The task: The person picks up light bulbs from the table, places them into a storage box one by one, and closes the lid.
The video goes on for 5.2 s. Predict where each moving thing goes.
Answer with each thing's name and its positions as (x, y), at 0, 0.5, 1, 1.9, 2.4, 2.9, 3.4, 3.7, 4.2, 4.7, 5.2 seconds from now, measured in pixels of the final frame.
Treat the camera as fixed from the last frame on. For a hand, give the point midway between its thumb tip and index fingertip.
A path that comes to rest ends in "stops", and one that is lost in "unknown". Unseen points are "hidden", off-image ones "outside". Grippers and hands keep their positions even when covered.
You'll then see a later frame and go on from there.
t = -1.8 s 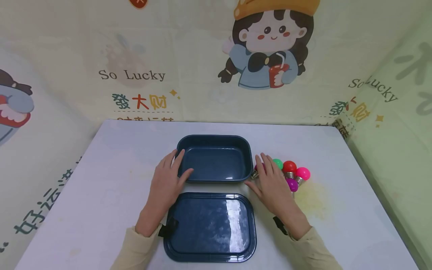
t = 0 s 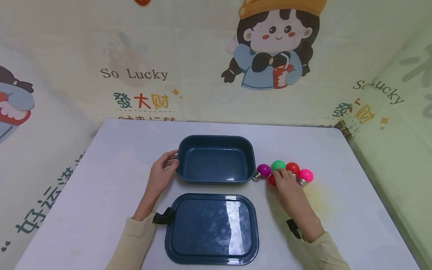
red light bulb: (272, 180) (273, 178) (274, 172) (259, 159) (252, 157) (247, 156) (242, 157) (238, 157) (235, 157) stops
right hand: (274, 184) (274, 181) (274, 174) (258, 161) (250, 159) (245, 157) (240, 157) (237, 157) (234, 157) stops

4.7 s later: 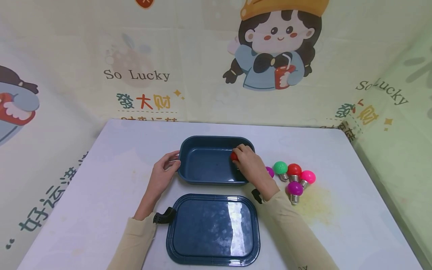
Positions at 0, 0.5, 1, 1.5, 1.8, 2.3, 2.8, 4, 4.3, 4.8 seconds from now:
right hand: (233, 157) (233, 156) (235, 154) (240, 155) (245, 156) (253, 159) (258, 163) (264, 172) stops

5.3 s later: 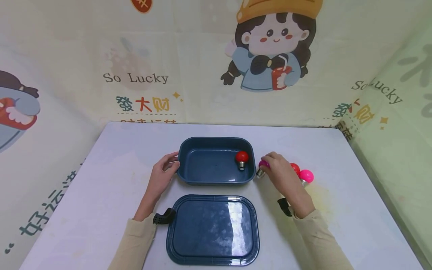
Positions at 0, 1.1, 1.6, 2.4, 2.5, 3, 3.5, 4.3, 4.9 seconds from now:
purple light bulb: (263, 167) (258, 160) (252, 160) (241, 161) (240, 162) (236, 165) (234, 167) stops
right hand: (262, 168) (256, 160) (249, 160) (239, 163) (238, 163) (234, 165) (231, 167) stops

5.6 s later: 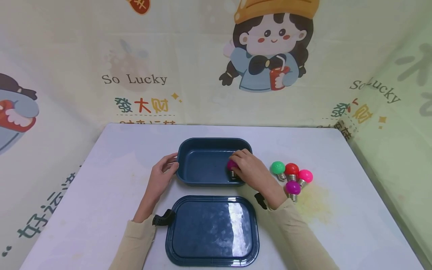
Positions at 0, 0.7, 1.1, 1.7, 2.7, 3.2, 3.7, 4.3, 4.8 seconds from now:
green light bulb: (278, 170) (278, 170) (278, 170) (278, 170) (278, 170) (278, 170) (276, 167) (275, 165) (270, 160)
right hand: (231, 166) (238, 165) (244, 165) (254, 166) (271, 165) (273, 166) (274, 168) (275, 165) (269, 161)

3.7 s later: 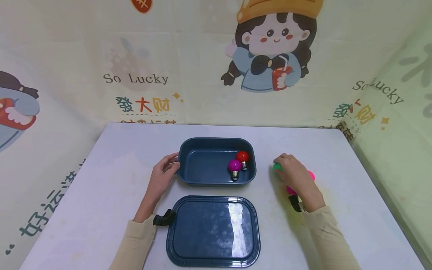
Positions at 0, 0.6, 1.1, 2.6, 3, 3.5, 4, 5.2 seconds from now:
green light bulb: (278, 168) (277, 166) (272, 161) (246, 154) (239, 156) (231, 155) (228, 156) (222, 160)
right hand: (276, 169) (276, 166) (271, 161) (242, 155) (236, 156) (229, 155) (225, 155) (219, 159)

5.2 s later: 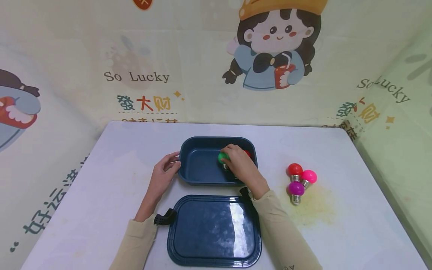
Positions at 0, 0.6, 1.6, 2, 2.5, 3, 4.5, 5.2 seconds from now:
right hand: (221, 158) (220, 157) (227, 155) (236, 157) (249, 161) (264, 164) (290, 187) (290, 190)

